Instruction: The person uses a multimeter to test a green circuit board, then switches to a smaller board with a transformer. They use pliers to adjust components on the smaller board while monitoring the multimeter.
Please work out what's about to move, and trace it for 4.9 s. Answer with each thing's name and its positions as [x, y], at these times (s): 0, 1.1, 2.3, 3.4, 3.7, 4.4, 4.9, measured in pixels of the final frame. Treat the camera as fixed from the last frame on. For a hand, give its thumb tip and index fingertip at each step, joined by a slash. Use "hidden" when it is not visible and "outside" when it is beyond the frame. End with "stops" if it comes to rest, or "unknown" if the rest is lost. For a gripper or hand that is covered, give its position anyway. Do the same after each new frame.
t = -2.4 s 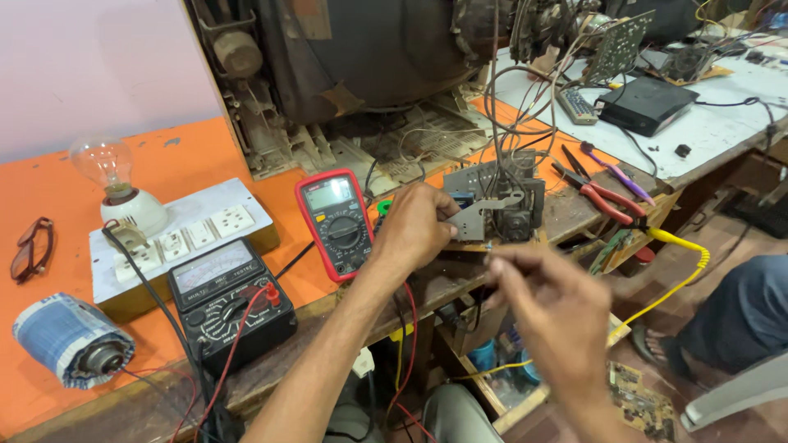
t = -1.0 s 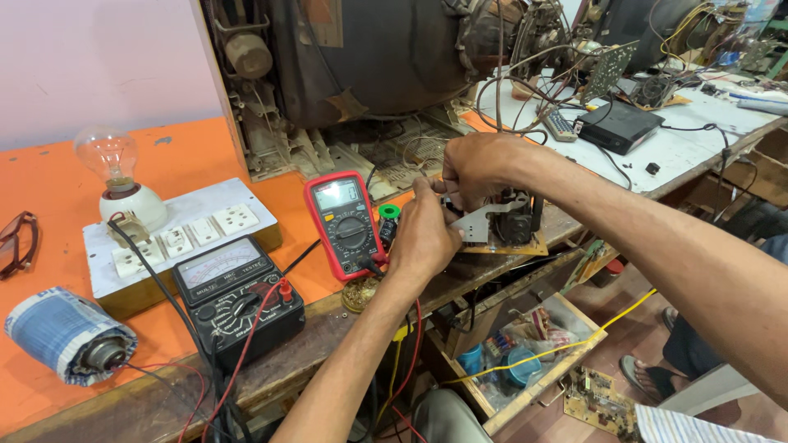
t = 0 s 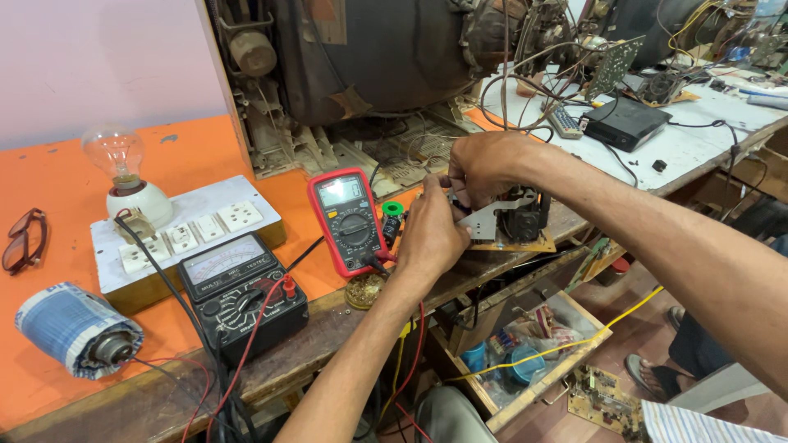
left hand: [466, 226]/[445, 183] [470, 225]/[446, 180] [472, 227]/[449, 182] [472, 230]/[474, 214] [474, 230]/[474, 214] [475, 227]/[460, 202] [475, 226]/[453, 189]

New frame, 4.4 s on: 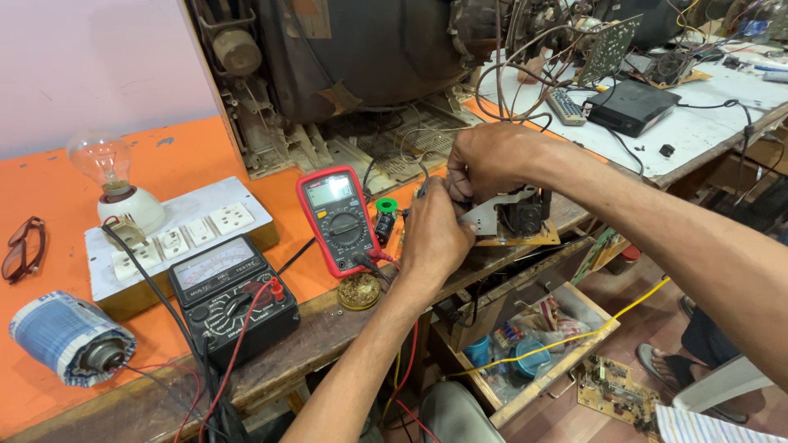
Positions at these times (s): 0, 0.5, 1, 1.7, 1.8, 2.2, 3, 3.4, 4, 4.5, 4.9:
left hand: [468, 222]/[452, 198] [468, 221]/[445, 184] [470, 223]/[447, 184] [470, 221]/[449, 189] [472, 221]/[448, 190] [473, 223]/[451, 194] [476, 224]/[446, 182] [470, 227]/[484, 193] [468, 219]/[487, 196] [476, 223]/[495, 200] [476, 222]/[494, 199]
right hand: [484, 200]/[477, 193] [481, 205]/[475, 191] [486, 201]/[476, 194] [483, 206]/[477, 196] [478, 209]/[471, 194] [483, 208]/[477, 195] [490, 201]/[479, 193] [508, 169]/[506, 163] [370, 337]/[349, 320] [359, 332]/[360, 328] [486, 271]/[492, 265]

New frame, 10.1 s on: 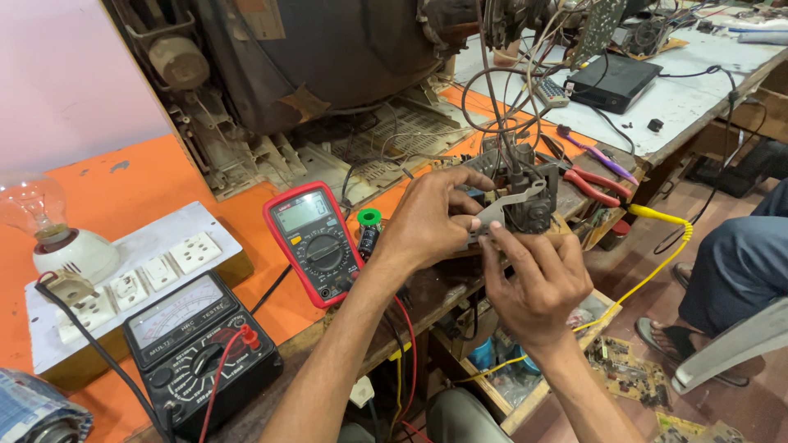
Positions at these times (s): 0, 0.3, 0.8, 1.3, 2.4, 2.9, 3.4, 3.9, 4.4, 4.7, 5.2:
red-handled long-nose pliers: [581, 178] [581, 178] [581, 178] [581, 178] [581, 178] [570, 159] [676, 219] [517, 308] [522, 295] [546, 284] [525, 297]
left hand: [472, 224]/[489, 189] [475, 223]/[486, 189] [473, 222]/[489, 187] [474, 221]/[491, 184] [479, 223]/[491, 195] [473, 226]/[484, 211] [478, 215]/[490, 204] stops
right hand: [489, 236]/[493, 227] [492, 235]/[497, 226] [492, 235]/[498, 231] [492, 235]/[499, 226] [608, 171]/[619, 155] [569, 167]/[584, 175] [668, 226]/[639, 228] [516, 318]/[490, 305] [529, 301]/[491, 290] [562, 284]/[507, 283] [537, 303]/[497, 296]

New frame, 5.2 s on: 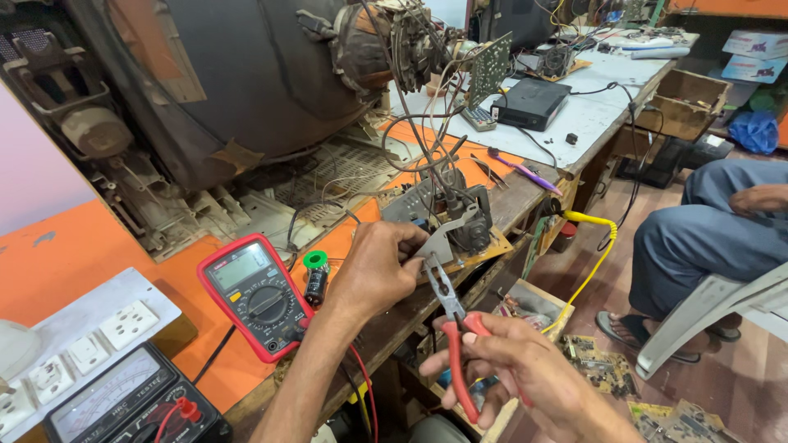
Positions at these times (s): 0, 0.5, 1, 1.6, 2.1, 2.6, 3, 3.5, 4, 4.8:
red-handled long-nose pliers: [461, 325] [473, 317] [465, 325] [475, 317] [471, 321] [469, 321] [468, 317] [467, 324] [471, 319] [476, 321]
right hand: [474, 328]/[440, 325] [487, 316]/[444, 317] [477, 327]/[445, 326] [480, 321]/[461, 331] [482, 325]/[453, 323] [480, 323]/[451, 322] [489, 317]/[441, 320] [473, 329]/[448, 326] [481, 322]/[463, 329] [487, 328]/[460, 321]

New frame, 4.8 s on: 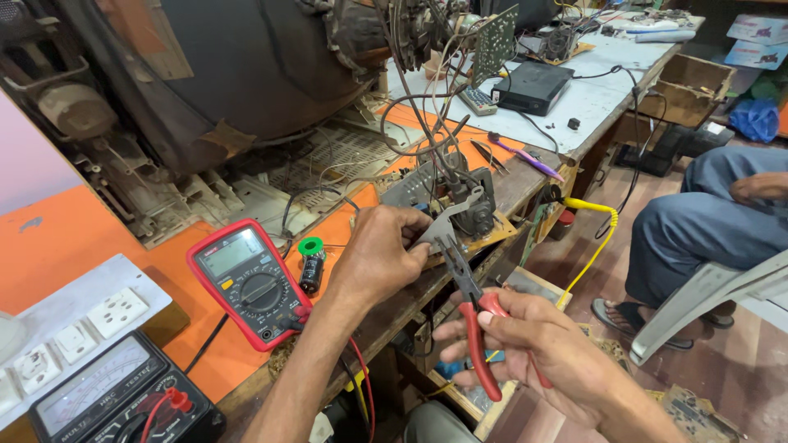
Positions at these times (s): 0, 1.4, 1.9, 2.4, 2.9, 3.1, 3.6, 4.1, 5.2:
red-handled long-nose pliers: [477, 305] [472, 304] [471, 300] [475, 296] [474, 301] [474, 299] [478, 293] [476, 301] [478, 286]
right hand: [487, 312]/[460, 305] [486, 306]/[452, 303] [481, 302]/[451, 303] [488, 293]/[455, 297] [486, 300]/[450, 297] [485, 299]/[451, 298] [489, 289]/[456, 293] [483, 301]/[462, 311] [467, 284]/[472, 306]

